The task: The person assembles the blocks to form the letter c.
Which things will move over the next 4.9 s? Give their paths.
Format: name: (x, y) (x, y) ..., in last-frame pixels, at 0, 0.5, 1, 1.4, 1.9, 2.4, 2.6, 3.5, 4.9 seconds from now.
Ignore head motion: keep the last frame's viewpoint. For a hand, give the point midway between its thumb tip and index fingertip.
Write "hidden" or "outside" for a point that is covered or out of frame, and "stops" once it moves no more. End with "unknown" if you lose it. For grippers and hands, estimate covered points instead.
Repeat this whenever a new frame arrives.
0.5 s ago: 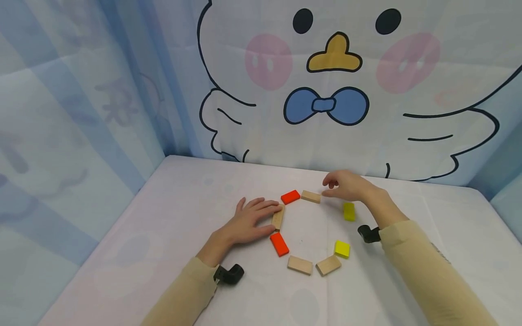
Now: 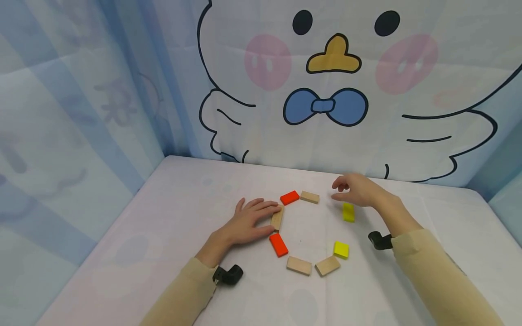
yellow rectangular block: (348, 212) (348, 212) (348, 212) (344, 211) (336, 208) (332, 207) stops
right hand: (332, 193) (343, 201) (347, 210) (342, 208) (334, 205) (329, 203) (328, 203) (316, 199) (329, 205)

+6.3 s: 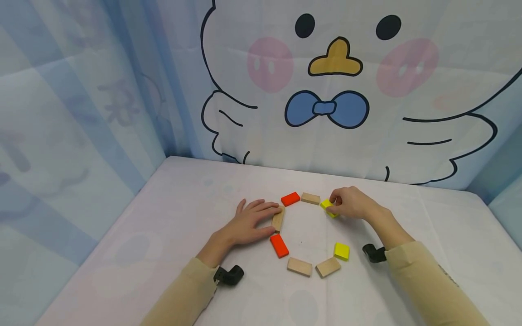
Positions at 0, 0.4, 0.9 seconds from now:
right hand: (329, 207) (333, 201) (348, 199)

